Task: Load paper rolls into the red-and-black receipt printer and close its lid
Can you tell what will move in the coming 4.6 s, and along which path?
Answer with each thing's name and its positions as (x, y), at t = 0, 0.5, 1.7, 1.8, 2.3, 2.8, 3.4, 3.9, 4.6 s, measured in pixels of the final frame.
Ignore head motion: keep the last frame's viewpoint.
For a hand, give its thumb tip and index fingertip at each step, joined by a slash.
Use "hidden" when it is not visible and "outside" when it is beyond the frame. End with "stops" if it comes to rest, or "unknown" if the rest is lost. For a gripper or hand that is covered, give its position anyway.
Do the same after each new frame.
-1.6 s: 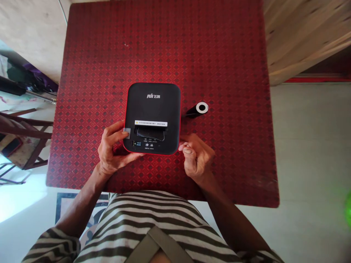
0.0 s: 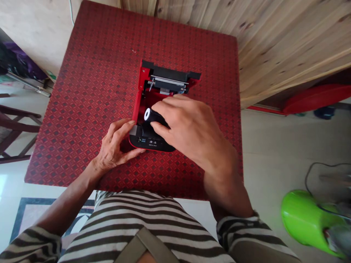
black printer lid: (170, 76) (170, 76) (170, 76) (170, 76) (170, 76) (170, 76) (170, 76) (168, 95) (158, 106)
black paper roll with white end: (156, 117) (186, 154) (179, 156) stops
black paper roll with white end: (195, 116) (195, 116) (241, 175) (204, 157) (153, 114) (154, 114) (156, 114) (161, 121) hidden
left hand: (144, 149)/(134, 123) (145, 149)/(134, 122) (145, 151)/(133, 120) (145, 151)/(133, 120) (144, 151)/(133, 119) (144, 151)/(134, 120) (133, 129)/(120, 73) (154, 118)/(170, 76) (149, 157)/(155, 122)
right hand: (156, 118)/(154, 119) (185, 159)/(185, 148) (212, 164)/(199, 129) (197, 161)/(189, 129) (161, 115)/(151, 112) (157, 115)/(149, 118) (157, 130)/(151, 132) (164, 139)/(154, 139) (163, 136)/(153, 138)

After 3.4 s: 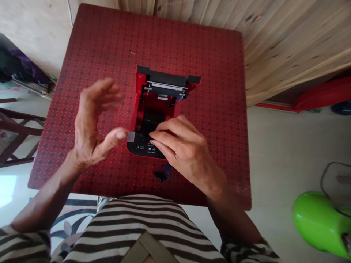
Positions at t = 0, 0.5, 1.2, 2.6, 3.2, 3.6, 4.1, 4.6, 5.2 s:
black printer lid: (168, 80) (165, 102) (158, 111) (165, 81) stops
black paper roll with white end: (153, 121) (159, 127) hidden hidden hidden hidden (151, 123) (151, 119) (148, 115)
left hand: (128, 140)/(113, 83) (149, 129)/(164, 84) (147, 164)/(153, 128) (141, 154)/(133, 135) (141, 154)/(134, 135) (140, 154)/(131, 136) (140, 153)/(132, 136) (139, 154)/(132, 134) (139, 154)/(132, 132)
right hand: (155, 137)/(148, 139) (161, 146)/(152, 146) (160, 144)/(151, 145) (175, 128)/(172, 132) (176, 127)/(171, 130) (176, 127)/(172, 130) (176, 127)/(171, 128) (161, 127)/(150, 123) (154, 113)/(146, 112)

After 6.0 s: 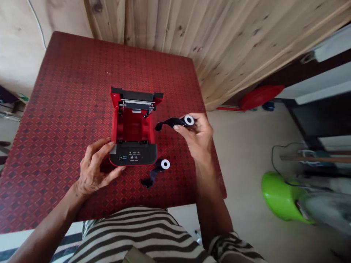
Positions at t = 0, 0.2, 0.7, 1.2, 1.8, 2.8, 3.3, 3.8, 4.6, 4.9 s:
black printer lid: (137, 98) (137, 98) (137, 98) (137, 98) (137, 98) (137, 98) (137, 98) (138, 109) (135, 124) (135, 125)
black paper roll with white end: (162, 165) (162, 165) (162, 165) (163, 164) (135, 131) (133, 136) (132, 136) (133, 134) hidden hidden
black paper roll with white end: (186, 121) (174, 126) stops
left hand: (124, 163)/(113, 142) (125, 163)/(114, 143) (125, 163)/(115, 143) (125, 164)/(116, 143) (126, 165)/(113, 144) (125, 166)/(114, 144) (117, 171)/(100, 134) (118, 134)/(120, 83) (134, 175)/(131, 138) (132, 177)/(129, 138)
right hand: (173, 125)/(183, 119) (164, 128)/(174, 124) (177, 145)/(181, 138) (164, 169)/(161, 160) (136, 133)/(130, 135) (131, 141)/(126, 139) (134, 144)/(131, 147) (141, 151)/(135, 151) (140, 151)/(136, 149) (149, 151)/(147, 146)

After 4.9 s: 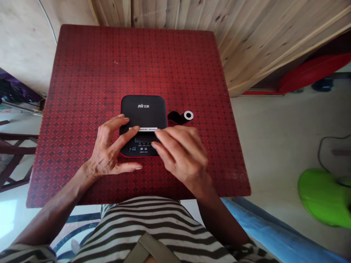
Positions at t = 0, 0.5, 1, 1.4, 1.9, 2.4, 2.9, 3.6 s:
left hand: (142, 168)/(137, 129) (137, 163)/(116, 130) (133, 157)/(123, 141) (133, 157)/(124, 139) (134, 157)/(124, 140) (134, 157)/(124, 140) (134, 157)/(124, 139) (132, 156)/(123, 138)
right hand: (159, 142)/(156, 137) (165, 145)/(158, 138) (166, 149)/(158, 139) (166, 149)/(158, 140) (165, 147)/(158, 138) (162, 145)/(158, 137) (165, 145)/(158, 137) (139, 118)/(138, 121)

